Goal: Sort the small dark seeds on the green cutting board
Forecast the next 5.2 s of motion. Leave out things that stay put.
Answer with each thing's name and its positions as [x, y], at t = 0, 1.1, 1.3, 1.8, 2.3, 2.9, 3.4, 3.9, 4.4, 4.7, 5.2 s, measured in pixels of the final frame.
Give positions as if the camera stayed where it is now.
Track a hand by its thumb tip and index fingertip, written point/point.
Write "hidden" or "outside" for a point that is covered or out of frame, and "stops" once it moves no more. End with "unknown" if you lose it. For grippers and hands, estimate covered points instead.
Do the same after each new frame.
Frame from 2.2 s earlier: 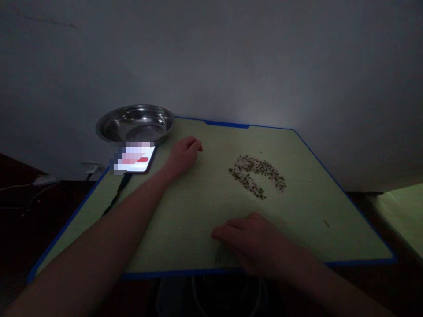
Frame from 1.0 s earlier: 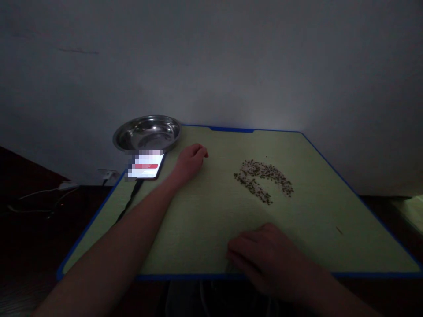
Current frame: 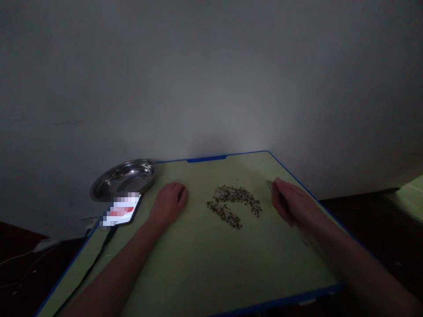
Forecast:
clear plastic protractor: [273, 193] [254, 172] [254, 172] [246, 177] [222, 175] [204, 222] [217, 216] [221, 199] [215, 202] [212, 207] [187, 187]
left hand: [186, 191]/[186, 194] [183, 192]/[184, 193] [182, 192]/[183, 193] [201, 180]/[201, 184] [217, 180]/[212, 181] [194, 220]/[197, 220] [214, 216]/[212, 223] [221, 199]/[220, 205] [210, 198]/[213, 204] [207, 203]/[213, 208] [184, 194]/[186, 190]
right hand: [273, 179]/[278, 202] [256, 167]/[258, 169] [257, 168]/[255, 167] [249, 171]/[249, 177] [254, 167]/[253, 172] [256, 170]/[256, 177] [254, 173]/[257, 180] [252, 175]/[255, 182] stops

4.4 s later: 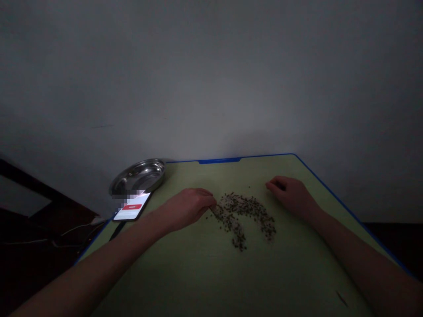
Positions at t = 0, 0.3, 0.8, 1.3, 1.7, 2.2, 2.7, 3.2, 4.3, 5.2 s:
clear plastic protractor: [217, 211] [213, 217] [190, 191] [200, 200] [196, 226] [180, 244] [191, 249] [167, 272] [188, 253] [187, 228]
small cluster of dark seeds: hidden hidden [203, 219] [204, 218] [204, 239] [203, 246] [207, 250] [208, 250] [208, 251] [210, 264]
left hand: [212, 207]/[216, 214] [208, 212]/[215, 218] [185, 198]/[190, 193] [195, 202]/[200, 197] [191, 225]/[198, 217] [181, 238]/[191, 224] [193, 240]/[204, 230] [168, 263]/[180, 250] [185, 247]/[197, 238] [183, 224]/[193, 218]

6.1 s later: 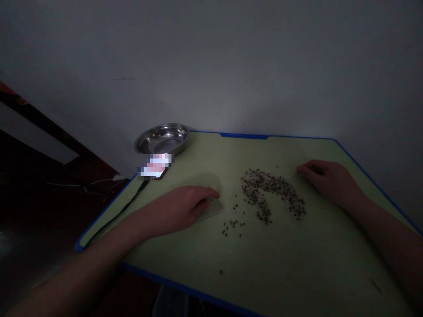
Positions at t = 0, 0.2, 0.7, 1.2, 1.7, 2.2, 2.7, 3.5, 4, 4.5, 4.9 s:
clear plastic protractor: [210, 209] [206, 217] [212, 230] [209, 229] [212, 226] [208, 217] [210, 227] [218, 227] [217, 232] [217, 225] [219, 225]
left hand: [209, 205]/[220, 201] [206, 210]/[216, 206] [209, 225]/[222, 219] [208, 224]/[220, 219] [209, 222]/[221, 216] [205, 213]/[216, 205] [208, 222]/[221, 218] [216, 220]/[228, 215] [215, 226]/[228, 222] [213, 220]/[225, 213] [216, 220]/[227, 213]

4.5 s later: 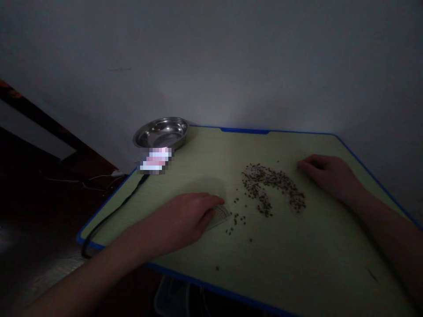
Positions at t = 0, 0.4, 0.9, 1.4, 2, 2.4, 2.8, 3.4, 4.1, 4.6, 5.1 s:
clear plastic protractor: [217, 217] [220, 218] [224, 216] [230, 212] [241, 220] [252, 237] [229, 231] [248, 248] [255, 286] [254, 288] [210, 234]
small cluster of dark seeds: [236, 220] [236, 220] [237, 221] [237, 221] [242, 236] [248, 245] [236, 262] [236, 264] hidden hidden hidden
left hand: [214, 213]/[226, 207] [217, 213]/[228, 207] [221, 212]/[232, 206] [229, 207]/[237, 202] [243, 217]/[250, 217] [251, 231]/[263, 234] [230, 226]/[240, 227] [247, 244]/[260, 244] [253, 278]/[269, 281] [249, 282]/[271, 289] [216, 229]/[225, 223]

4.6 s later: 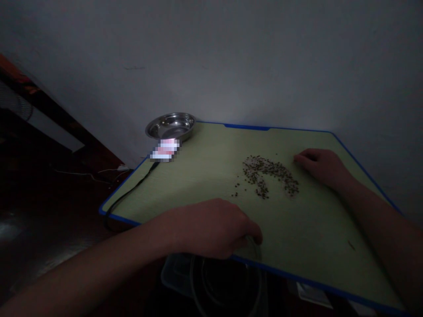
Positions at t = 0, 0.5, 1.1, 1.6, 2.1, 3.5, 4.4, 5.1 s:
clear plastic protractor: [249, 248] [213, 207] [217, 200] [223, 196] [222, 184] [214, 194] [220, 196] [225, 195]
left hand: [245, 243]/[262, 251] [218, 202]/[226, 200] [221, 193]/[224, 194] [228, 185]/[228, 188] [226, 174]/[227, 174] [219, 185]/[218, 191] [224, 185]/[224, 191] [229, 186]/[231, 190]

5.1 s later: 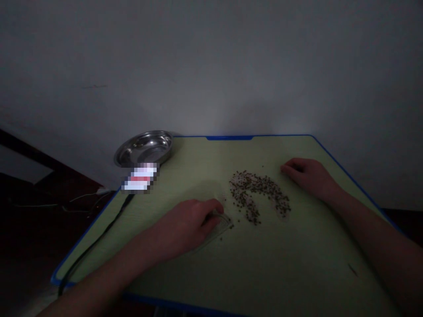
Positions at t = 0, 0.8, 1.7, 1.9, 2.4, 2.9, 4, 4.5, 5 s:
clear plastic protractor: [215, 228] [211, 223] [218, 229] [220, 225] [212, 230] [219, 228] [217, 232] [220, 224] [213, 216]
left hand: [218, 218]/[222, 219] [213, 212]/[215, 213] [222, 220]/[224, 220] [223, 216]/[226, 216] [215, 224]/[218, 224] [216, 221]/[222, 224] [219, 225]/[219, 229] [222, 215]/[222, 216] [215, 202]/[214, 202]

